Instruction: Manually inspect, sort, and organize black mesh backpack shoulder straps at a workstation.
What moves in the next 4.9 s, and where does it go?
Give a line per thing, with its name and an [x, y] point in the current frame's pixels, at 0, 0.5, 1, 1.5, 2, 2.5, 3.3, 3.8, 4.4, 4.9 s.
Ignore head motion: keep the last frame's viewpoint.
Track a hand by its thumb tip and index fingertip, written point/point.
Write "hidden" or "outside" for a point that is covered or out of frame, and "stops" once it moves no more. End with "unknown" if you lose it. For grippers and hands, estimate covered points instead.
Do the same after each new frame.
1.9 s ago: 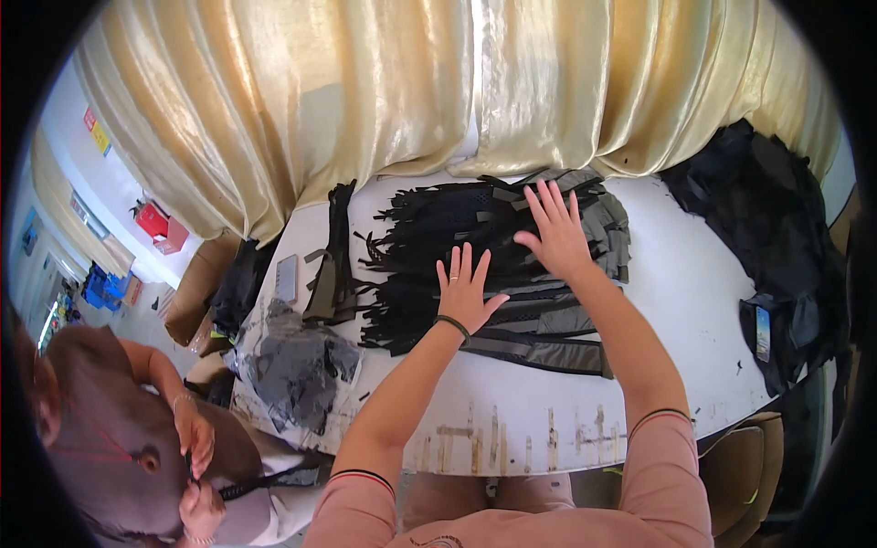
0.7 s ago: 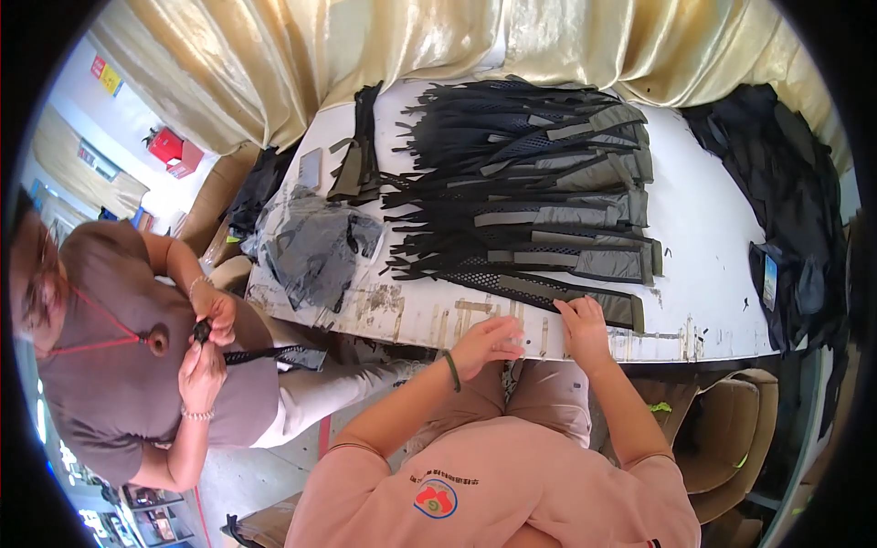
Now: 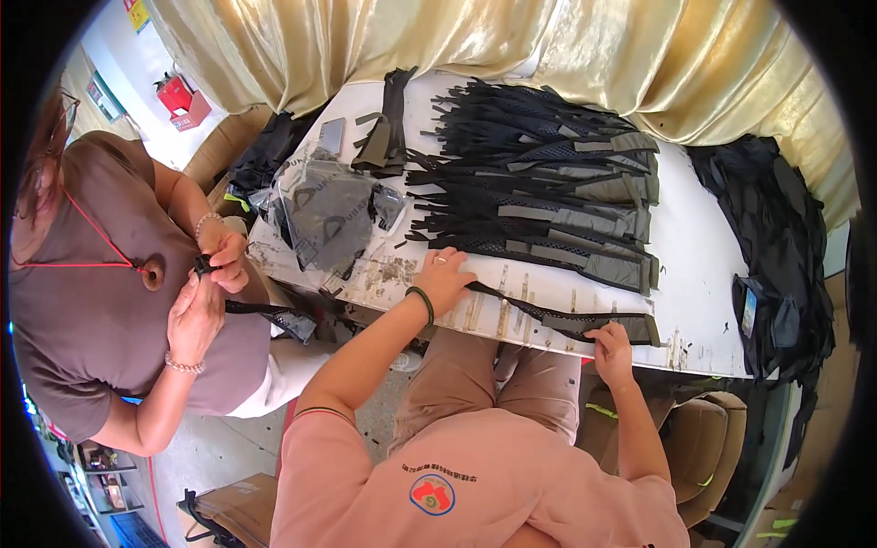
black and gray mesh shoulder strap: [569, 323] [573, 307] [572, 299] [572, 297] [576, 302] [592, 308] [596, 309] [591, 300] stops
black plastic buckle: hidden hidden hidden [374, 226] [363, 236] [452, 271] [465, 273] [466, 275] [480, 283] [491, 284]
left hand: [466, 291]/[476, 271] [468, 303]/[464, 305] [427, 281]/[426, 280] [386, 234]/[374, 223] [370, 242]/[365, 233] [452, 278]/[450, 261] [458, 287]/[461, 274] [460, 276]/[462, 279] [473, 282]/[467, 282] [486, 300]/[484, 285]
right hand: [603, 343]/[594, 336] [532, 307]/[531, 285] [459, 303]/[456, 298] [455, 301]/[454, 300] [452, 294]/[450, 292] [466, 280]/[460, 285] [481, 276]/[477, 277] [478, 297]/[476, 292] [481, 299]/[497, 288] [487, 295]/[502, 285]

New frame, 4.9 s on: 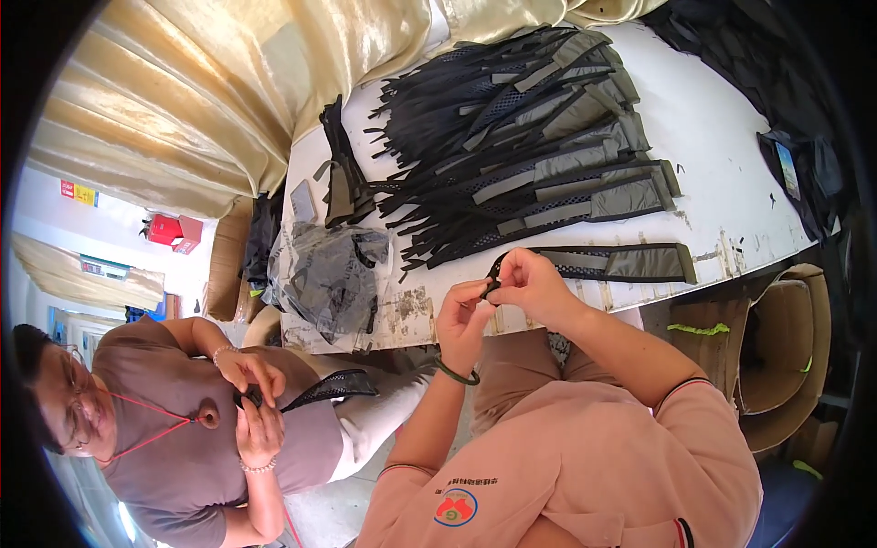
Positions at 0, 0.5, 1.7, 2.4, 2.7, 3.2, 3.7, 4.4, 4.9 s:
black and gray mesh shoulder strap: [592, 263] [595, 268] [532, 371] stops
black and gray mesh shoulder strap: [548, 218] [548, 218] [547, 219] [581, 274] [594, 282] [597, 280] [605, 278] stops
black plastic buckle: [491, 288] [498, 310] hidden [475, 384] stops
black plastic buckle: hidden hidden hidden hidden hidden hidden hidden [378, 276] [454, 290]
left hand: [494, 305]/[484, 291] [503, 320]/[499, 308] [513, 263]/[531, 258] [486, 288]/[482, 285] [462, 292]/[465, 293] [375, 266]/[348, 251] [387, 289]/[378, 276] [385, 275]/[375, 270] [443, 288]/[446, 287]
right hand: [492, 301]/[503, 283] [500, 295]/[500, 291] [552, 224]/[549, 211] [606, 267]/[611, 250] [489, 307]/[479, 292] [492, 304]/[486, 300] [491, 298]/[488, 295] [485, 298]/[485, 294] [489, 289]/[486, 291]

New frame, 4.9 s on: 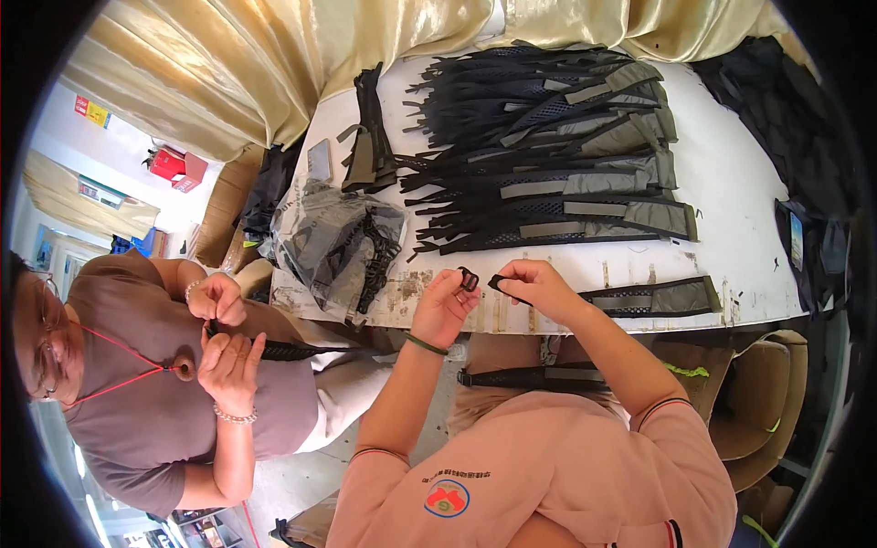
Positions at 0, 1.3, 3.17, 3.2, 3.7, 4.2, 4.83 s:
black and gray mesh shoulder strap: [617, 300] [625, 295] [612, 300] [613, 302] [558, 347] stops
black and gray mesh shoulder strap: [551, 230] [551, 230] [551, 230] [551, 230] [548, 247] [572, 284] [592, 284]
black plastic buckle: [467, 279] [501, 294] [518, 323] [513, 325] hidden hidden hidden
left hand: [456, 275]/[459, 275] [493, 288]/[504, 290] [521, 336]/[519, 320] [513, 339]/[512, 324] [483, 300]/[495, 299] [472, 285]/[469, 284] [403, 258]/[389, 246]
right hand: [502, 286]/[498, 287] [517, 301]/[514, 298] [522, 299]/[521, 298] [529, 293]/[528, 290] [596, 260]/[591, 251] [621, 291]/[617, 274] [494, 298]/[488, 294]

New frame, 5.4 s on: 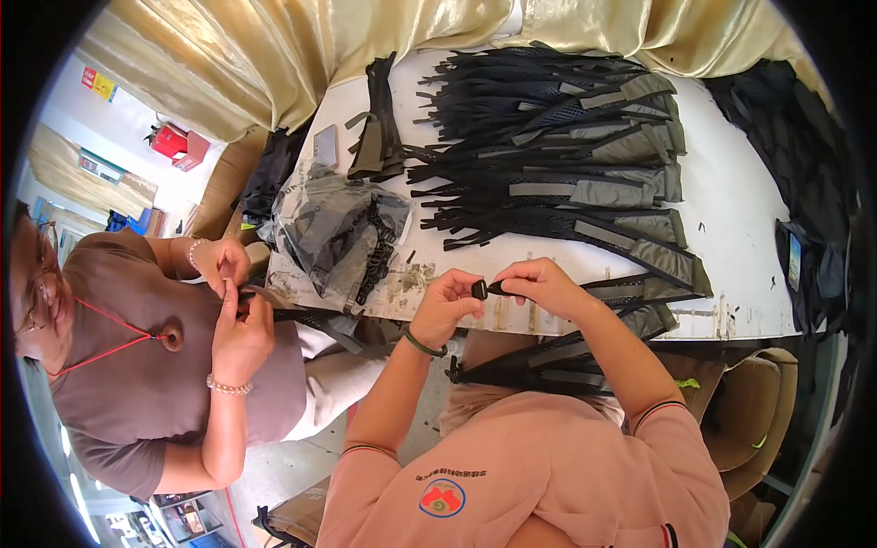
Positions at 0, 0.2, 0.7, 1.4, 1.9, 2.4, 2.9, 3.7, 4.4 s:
black and gray mesh shoulder strap: [606, 292] [608, 292] [608, 294] [607, 292] [603, 279] [601, 279] [600, 279] [582, 319] [577, 316]
black plastic buckle: [480, 289] [485, 293] [502, 299] [508, 293] [519, 293] [525, 292] [529, 297] [500, 324] [498, 320]
left hand: [481, 307]/[481, 285] [479, 301]/[483, 282] [492, 289]/[499, 277] [502, 279]/[503, 266] [513, 281]/[507, 283] [522, 306]/[518, 291] [530, 321]/[522, 296] [500, 347]/[495, 337] [485, 312]/[493, 315]
right hand: [506, 287]/[497, 289] [511, 291]/[502, 294] [514, 305]/[507, 308] [521, 299]/[516, 290] [525, 307]/[531, 289] [529, 302]/[546, 288] [537, 298]/[545, 286] [591, 305]/[595, 304] [600, 316]/[608, 299]

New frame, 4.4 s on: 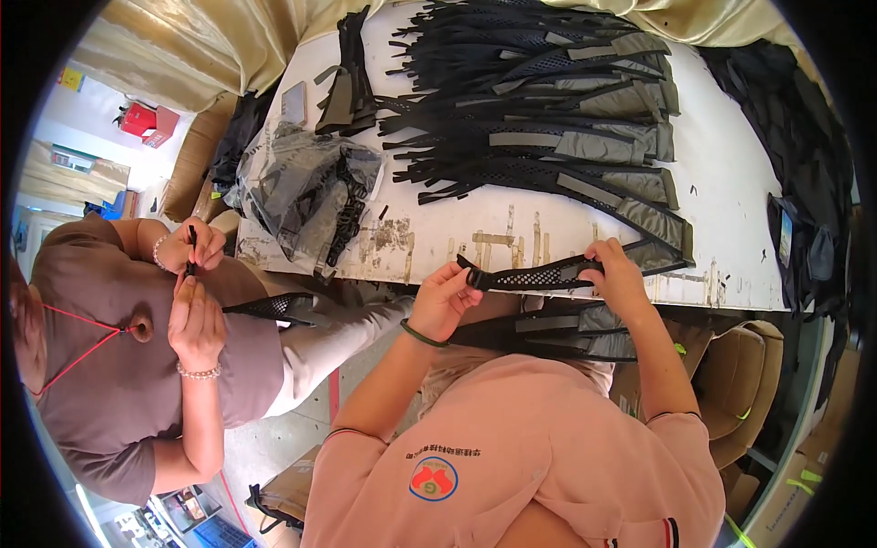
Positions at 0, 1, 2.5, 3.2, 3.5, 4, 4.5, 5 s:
black and gray mesh shoulder strap: [562, 274] [566, 320] hidden hidden hidden hidden hidden hidden
black and gray mesh shoulder strap: [569, 185] [575, 187] [594, 265] [592, 264] [594, 261] [600, 263] [613, 264] [611, 263]
black plastic buckle: hidden hidden hidden hidden [346, 218] [382, 201] [487, 253] [487, 261]
left hand: [463, 270]/[471, 273] [486, 285]/[490, 277] [469, 275]/[467, 264] [435, 248]/[431, 248] [353, 216]/[340, 208] [372, 202]/[375, 201] [474, 244]/[481, 248] [481, 243]/[484, 251]
right hand: [586, 274]/[594, 256] [601, 217]/[598, 197] [497, 268]/[495, 268] [483, 270]/[482, 263] [483, 266]/[483, 263] [485, 263]/[483, 258] [504, 258]/[495, 258] [506, 272]/[507, 266]

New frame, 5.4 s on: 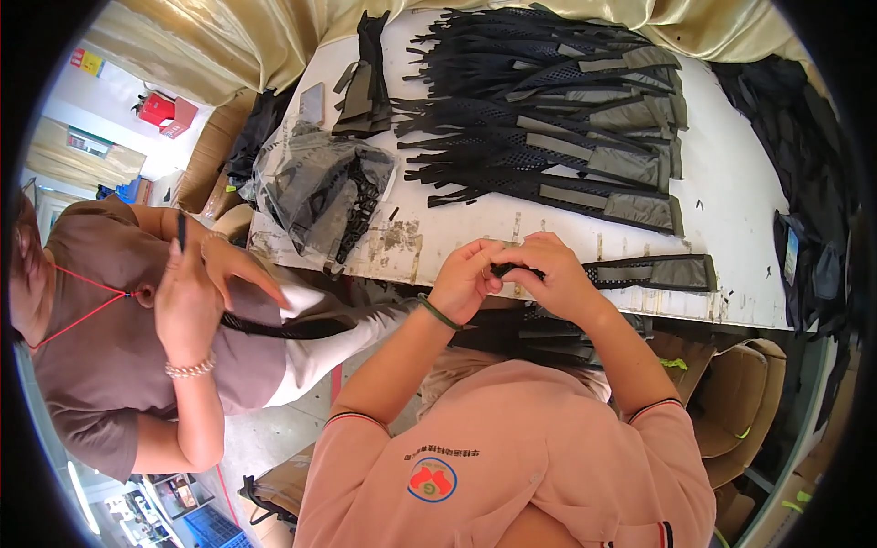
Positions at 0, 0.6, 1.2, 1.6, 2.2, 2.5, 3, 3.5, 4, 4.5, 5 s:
black and gray mesh shoulder strap: [614, 274] [610, 265] [606, 257] [618, 272] [569, 293] [549, 343] [557, 338] [557, 338] hidden hidden hidden
black and gray mesh shoulder strap: [559, 195] [559, 195] [559, 195] [559, 195] [559, 195] [559, 195] [562, 202] [584, 259] [583, 270] [587, 270] [597, 279]
black plastic buckle: [497, 270] [510, 259] [523, 260] [538, 269] [454, 293] [434, 332] hidden hidden hidden hidden hidden
black plastic buckle: hidden hidden hidden hidden hidden hidden hidden hidden hidden [368, 217] [481, 253]
left hand: [498, 246]/[502, 253] [503, 245]/[498, 248] [525, 276]/[519, 254] [535, 285]/[531, 276] [458, 297]/[456, 290] [433, 328]/[428, 333] [493, 225]/[505, 230] [480, 238]/[474, 237] [477, 263]/[470, 259] [377, 220]/[367, 214] [468, 245]/[473, 252]
right hand: [514, 277]/[506, 262] [519, 278]/[522, 267] [526, 265]/[542, 253] [550, 266]/[544, 259] [586, 278]/[591, 273] [593, 323]/[596, 317] [607, 231]/[596, 217] [639, 282]/[629, 267] [488, 264]/[484, 255] [482, 261]/[478, 257] [495, 260]/[489, 263]

